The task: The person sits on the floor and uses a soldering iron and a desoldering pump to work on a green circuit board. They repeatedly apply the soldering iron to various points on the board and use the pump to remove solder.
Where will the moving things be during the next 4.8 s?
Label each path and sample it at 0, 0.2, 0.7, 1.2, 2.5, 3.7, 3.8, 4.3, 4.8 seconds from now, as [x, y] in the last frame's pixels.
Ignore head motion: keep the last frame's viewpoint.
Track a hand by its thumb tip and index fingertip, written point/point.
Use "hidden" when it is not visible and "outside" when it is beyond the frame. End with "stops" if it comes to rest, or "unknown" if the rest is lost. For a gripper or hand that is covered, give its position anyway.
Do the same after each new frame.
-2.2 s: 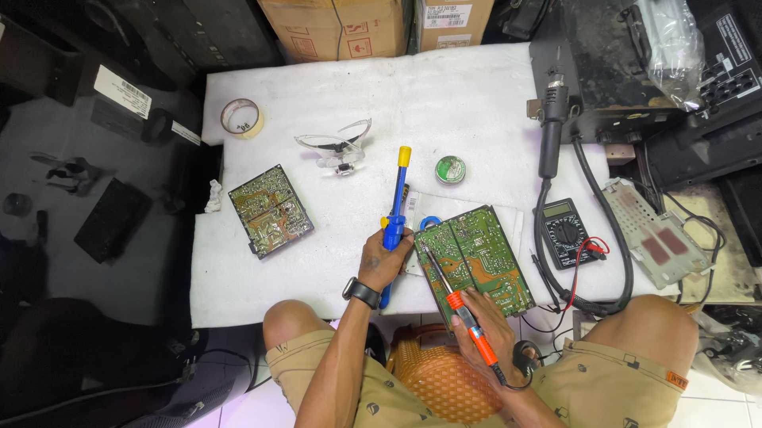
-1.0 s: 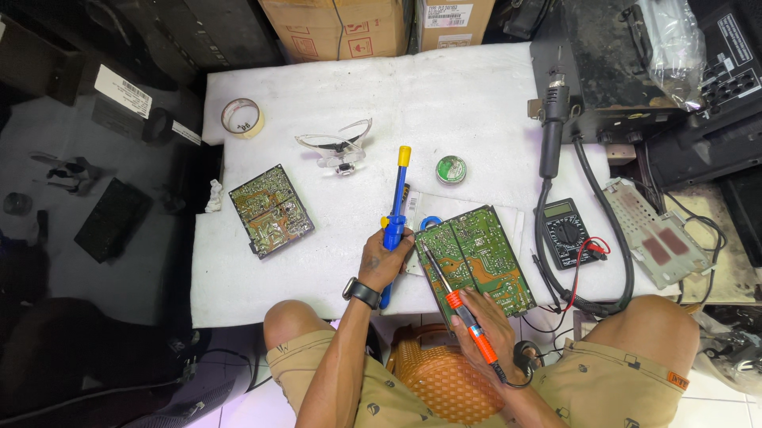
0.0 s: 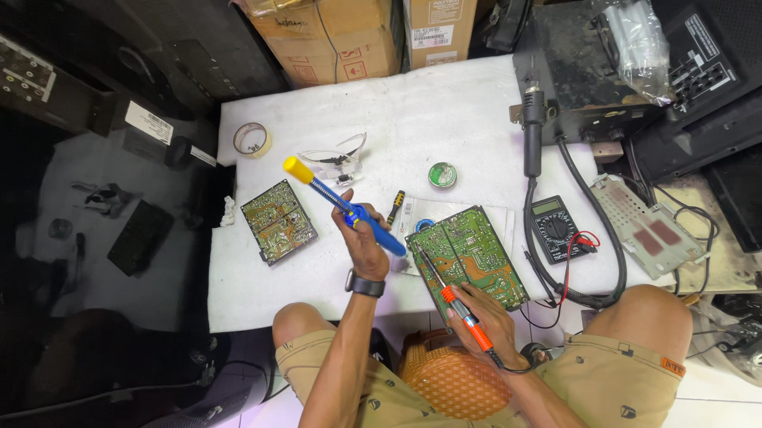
blue and yellow desoldering pump: [354, 214] [368, 211] [399, 242] [388, 255] [456, 348] [385, 241] stops
orange soldering iron: [456, 303] [456, 304] [466, 308] [492, 300] [531, 309] [455, 306] [453, 305] stops
left hand: [359, 224]/[350, 196] [380, 222]/[368, 193] [419, 250]/[408, 229] [410, 253]/[406, 247] [470, 340]/[468, 337] [406, 240]/[404, 242] stops
right hand: [451, 313]/[454, 290] [451, 312]/[454, 291] [461, 317]/[464, 292] [479, 312]/[485, 289] [562, 331]/[523, 300] [458, 318]/[454, 294] [453, 317]/[451, 293] stops

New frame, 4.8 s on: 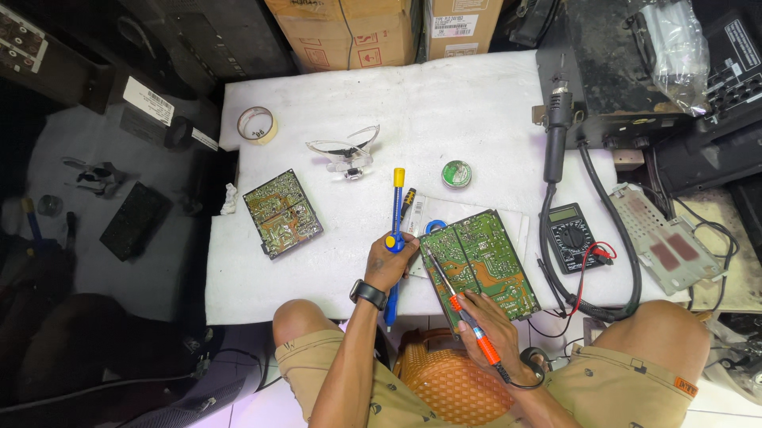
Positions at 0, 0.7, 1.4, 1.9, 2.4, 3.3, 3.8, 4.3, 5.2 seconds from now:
blue and yellow desoldering pump: [395, 243] [395, 243] [378, 244] [412, 216] [388, 235] [392, 241] [401, 241] [399, 238] [394, 237]
orange soldering iron: [462, 311] [460, 313] [463, 315] [476, 309] [471, 315] [470, 311] [470, 312] [468, 314] [450, 258]
left hand: [417, 242]/[414, 244] [417, 243]/[414, 244] [397, 242]/[395, 244] [429, 223]/[425, 225] [412, 242]/[411, 237] [417, 249]/[413, 244] [423, 245]/[418, 237] stops
right hand: [463, 323]/[461, 299] [462, 326]/[458, 300] [461, 327]/[462, 303] [472, 329]/[477, 300] [469, 329]/[470, 302] [470, 325]/[470, 299] [470, 326]/[470, 300] [468, 326]/[467, 301] [433, 274]/[434, 256]

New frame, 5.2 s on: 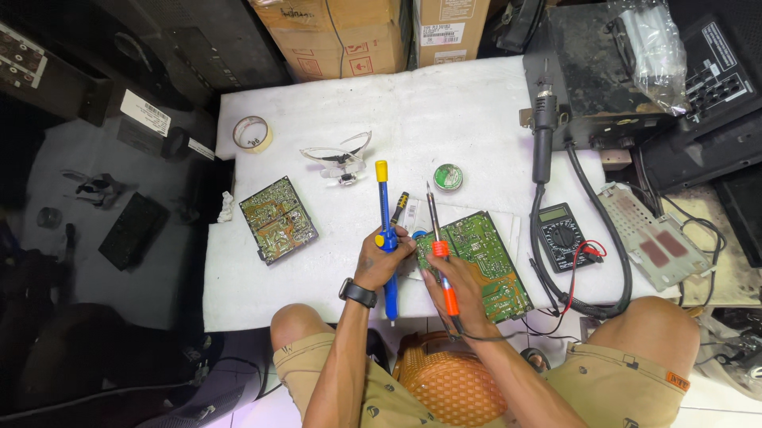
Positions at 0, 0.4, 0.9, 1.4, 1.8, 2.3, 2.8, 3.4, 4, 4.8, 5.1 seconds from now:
blue and yellow desoldering pump: [387, 240] [386, 243] [383, 242] [386, 239] [386, 239] [386, 239] [386, 238] [386, 238] [388, 238] [366, 239] [339, 237]
orange soldering iron: [442, 259] [432, 248] [440, 255] [461, 309] stops
left hand: [415, 245]/[406, 236] [414, 247]/[404, 238] [409, 243]/[400, 235] [409, 239]/[401, 235] [409, 240]/[401, 235] [410, 239]/[402, 235] [409, 239]/[403, 235] [411, 240]/[403, 234] [412, 240]/[404, 234] [387, 233]/[381, 231] [355, 224]/[346, 219]
right hand: [426, 276]/[426, 258] [418, 260]/[416, 245] [425, 273]/[425, 255] [458, 323]/[450, 314] stops

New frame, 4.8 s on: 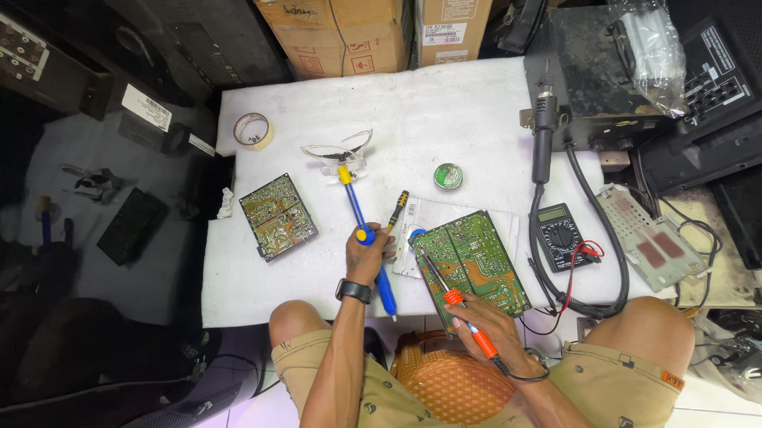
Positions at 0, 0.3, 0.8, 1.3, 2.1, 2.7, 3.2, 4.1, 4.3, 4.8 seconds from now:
blue and yellow desoldering pump: [366, 237] [339, 234] [396, 282] [456, 368] [344, 269] [352, 263] [351, 263] [352, 257] [358, 251] [374, 243]
orange soldering iron: [458, 306] [460, 308] [505, 310] [557, 319] [467, 315] stops
left hand: [387, 230]/[380, 229] [354, 222]/[346, 216] [415, 289]/[405, 257] [466, 364]/[462, 353] [345, 287]/[341, 250] [356, 276]/[349, 247] [358, 277]/[349, 247] [356, 270]/[348, 239] [368, 269]/[354, 233] [383, 258]/[370, 225]
right hand: [458, 319]/[447, 309] [459, 320]/[448, 310] [501, 323]/[486, 309] [563, 334]/[548, 312] [467, 326]/[463, 304] [461, 324]/[459, 302] stops

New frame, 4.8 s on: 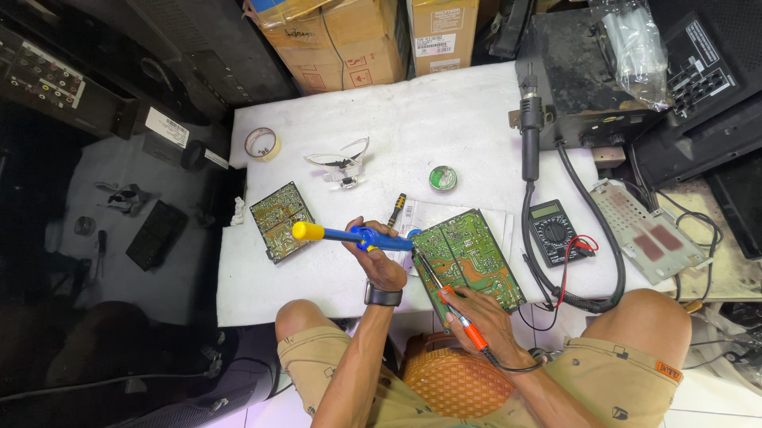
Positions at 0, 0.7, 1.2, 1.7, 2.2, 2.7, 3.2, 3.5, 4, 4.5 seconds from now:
blue and yellow desoldering pump: [363, 238] [382, 252] [390, 252] [391, 252] [393, 257] [390, 254] [386, 248] stops
orange soldering iron: [452, 304] [475, 304] [470, 304] [467, 307] [465, 308] [468, 308] [467, 307] [467, 306] [470, 307] [457, 309]
left hand: [370, 251]/[361, 222] [399, 265]/[389, 236] [410, 248]/[404, 248] [413, 253]/[403, 244] [409, 257]/[406, 248] [408, 259]/[404, 251] [407, 253]/[401, 242] stops
right hand: [449, 316]/[444, 294] [474, 319]/[473, 294] [466, 320]/[468, 296] [462, 323]/[462, 300] [461, 322]/[459, 300] [462, 323]/[461, 302] [462, 322]/[461, 301] [464, 322]/[463, 301] [467, 322]/[467, 300] [435, 355]/[447, 306]

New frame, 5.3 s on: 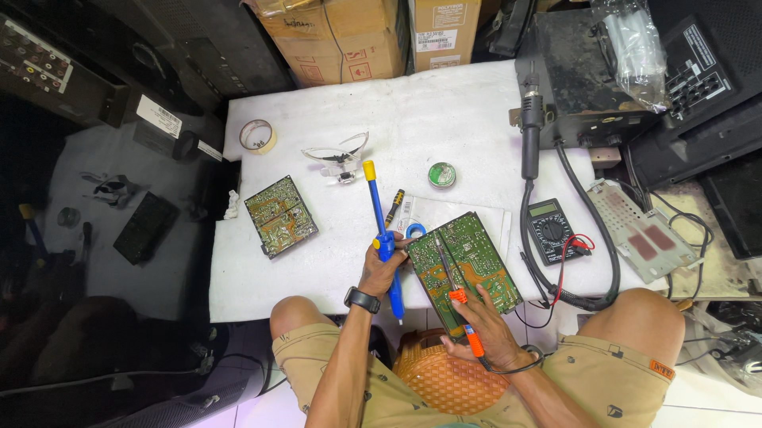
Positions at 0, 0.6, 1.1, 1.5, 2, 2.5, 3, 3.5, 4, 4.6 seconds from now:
blue and yellow desoldering pump: [385, 244] [381, 248] [377, 255] [444, 311] [462, 330] [394, 241] [374, 234] stops
orange soldering iron: [461, 306] [456, 306] [479, 295] [536, 257] [492, 280] [518, 264] [448, 301] [441, 303] stops
left hand: [405, 251]/[402, 239] [404, 251]/[397, 243] [398, 252]/[388, 244] [453, 306]/[441, 300] [491, 324]/[495, 313] [418, 242]/[402, 231] [398, 235]/[391, 236] stops
right hand: [445, 336]/[454, 303] [439, 336]/[448, 304] [473, 315]/[466, 289] [557, 283]/[536, 241] [500, 290]/[486, 264] [519, 275]/[522, 238] [448, 312]/[446, 290] [441, 313]/[438, 292] stops

